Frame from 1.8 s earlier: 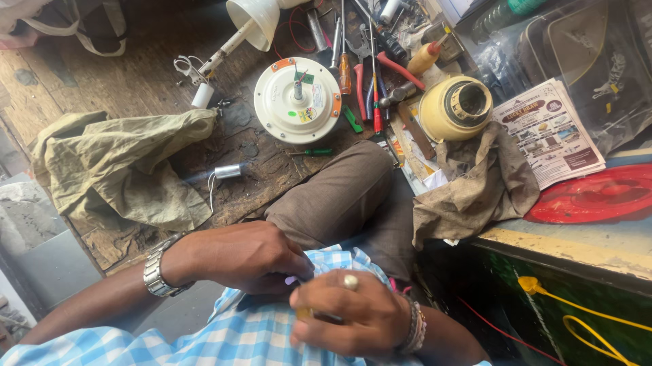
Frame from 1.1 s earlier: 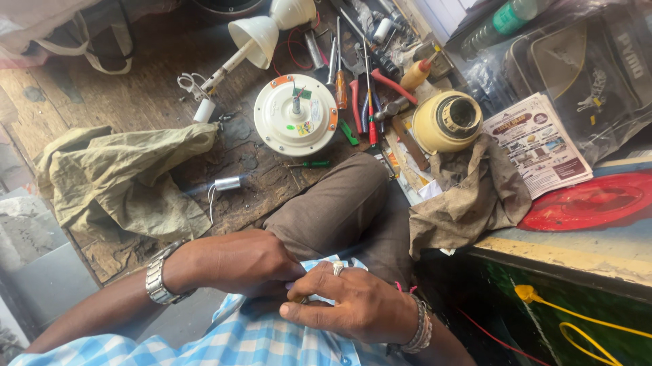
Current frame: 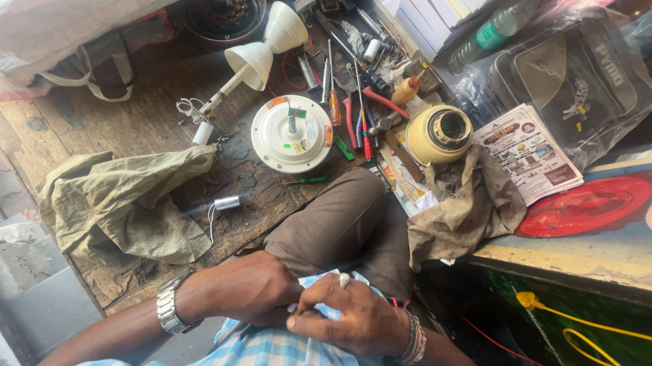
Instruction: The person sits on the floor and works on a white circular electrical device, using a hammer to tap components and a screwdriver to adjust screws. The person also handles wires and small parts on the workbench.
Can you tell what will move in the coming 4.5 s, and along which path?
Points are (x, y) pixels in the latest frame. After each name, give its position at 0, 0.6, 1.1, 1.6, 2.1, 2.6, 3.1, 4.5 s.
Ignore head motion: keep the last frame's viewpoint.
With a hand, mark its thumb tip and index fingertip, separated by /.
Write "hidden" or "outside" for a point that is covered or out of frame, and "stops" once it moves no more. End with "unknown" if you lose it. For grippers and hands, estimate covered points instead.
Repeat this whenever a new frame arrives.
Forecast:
oil squeeze bottle with red cap: (404, 93) (404, 93) (406, 91) (396, 88) (335, 143) (324, 142) stops
left hand: (292, 316)/(288, 304) (283, 322)/(280, 313) (295, 160)/(270, 117) (304, 163)/(272, 114) (307, 160)/(272, 111) stops
right hand: (307, 330)/(292, 327) (371, 200)/(374, 182) (399, 93)/(443, 81) (384, 91)/(411, 68) (328, 152)/(345, 134) (317, 148)/(332, 131) stops

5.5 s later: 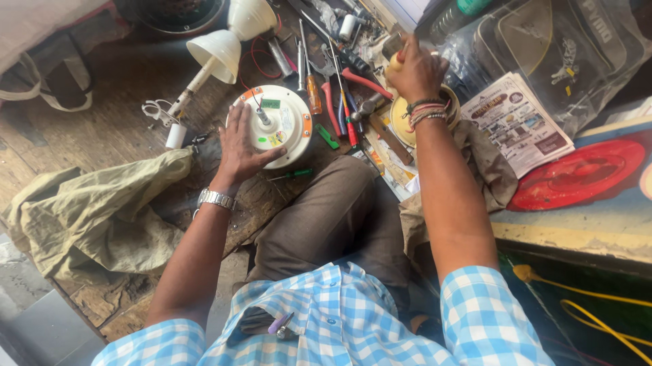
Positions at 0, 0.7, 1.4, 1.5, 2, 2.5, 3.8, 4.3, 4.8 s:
left hand: (284, 153)/(246, 104) (282, 140)/(250, 104) (275, 108)/(257, 122) (279, 106)/(257, 123) (193, 151)/(171, 154) (196, 154)/(192, 151) (192, 135)/(192, 139) (207, 126)/(204, 131) (227, 118)/(225, 120)
right hand: (392, 71)/(404, 35) (308, 137)/(325, 108) (293, 141)/(306, 119) (292, 143)/(305, 122) (297, 143)/(316, 119) (306, 139)/(315, 123) (304, 141)/(308, 137) stops

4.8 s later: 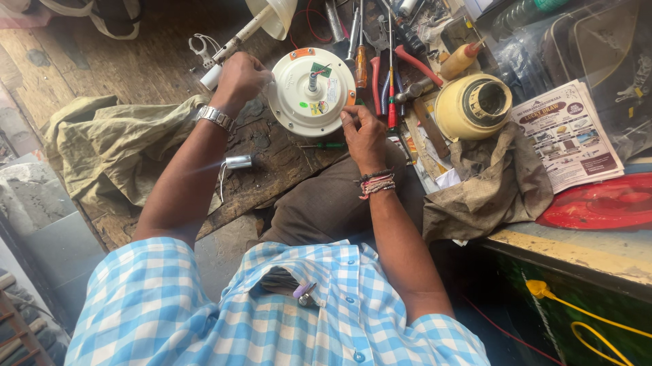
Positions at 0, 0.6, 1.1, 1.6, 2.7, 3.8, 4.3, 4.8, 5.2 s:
ball-peen hammer with wooden handle: (423, 111) (423, 111) (423, 111) (423, 111) (423, 111) (416, 99) (384, 106) (383, 106) (411, 104)
right hand: (343, 113)/(346, 111) (340, 114)/(343, 109) (339, 114)/(342, 111) (339, 113)/(342, 112) (342, 113)/(346, 109) (407, 111)/(422, 95) (384, 111)/(392, 96) (384, 117)/(387, 101) (408, 118)/(418, 95)

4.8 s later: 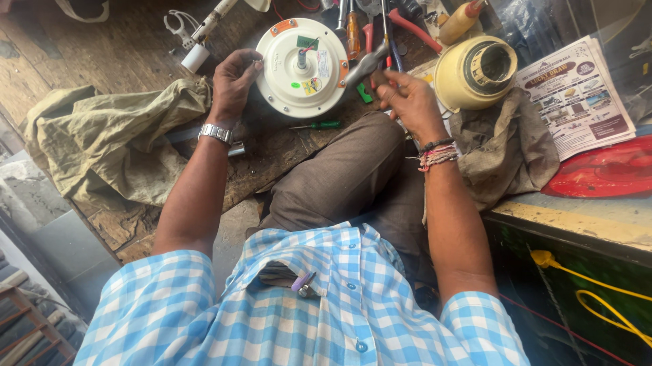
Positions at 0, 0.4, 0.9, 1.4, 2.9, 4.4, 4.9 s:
ball-peen hammer with wooden handle: (378, 79) (408, 74) (420, 81) stops
right hand: (380, 90)/(383, 73) (406, 90)/(415, 64) (418, 96)/(425, 72) (370, 100)/(371, 83) (369, 100)/(369, 93) (369, 101)/(369, 95) (403, 93)/(411, 80)

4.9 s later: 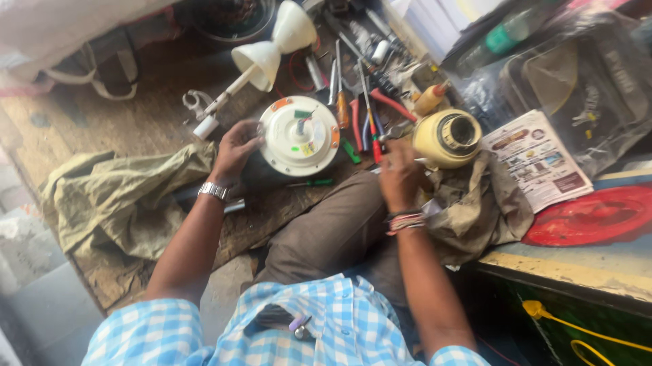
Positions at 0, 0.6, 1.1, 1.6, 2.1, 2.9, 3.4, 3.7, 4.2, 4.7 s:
ball-peen hammer with wooden handle: (400, 135) (398, 144) (374, 144) (373, 137) (377, 142) (399, 142) stops
left hand: (265, 139)/(262, 118) (265, 144)/(261, 123) (263, 140)/(264, 131) (263, 141)/(263, 133) (263, 141)/(263, 131) (301, 177)/(305, 148) (256, 134)/(247, 127) (261, 131)/(260, 124) stops
right hand: (388, 155)/(394, 144) (410, 162)/(413, 143) (381, 159)/(385, 146) (377, 152)/(381, 134) (380, 157)/(385, 135) (321, 188)/(316, 171) (344, 157)/(344, 150) (329, 164)/(330, 157) (325, 168)/(320, 162) (322, 168)/(322, 162)

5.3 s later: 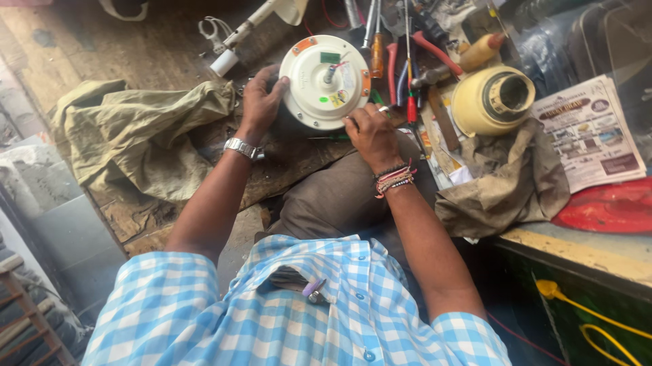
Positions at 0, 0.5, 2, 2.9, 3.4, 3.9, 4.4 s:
left hand: (286, 79)/(283, 66) (253, 71)/(252, 64) (283, 79)/(278, 79) (286, 84)/(286, 78) stops

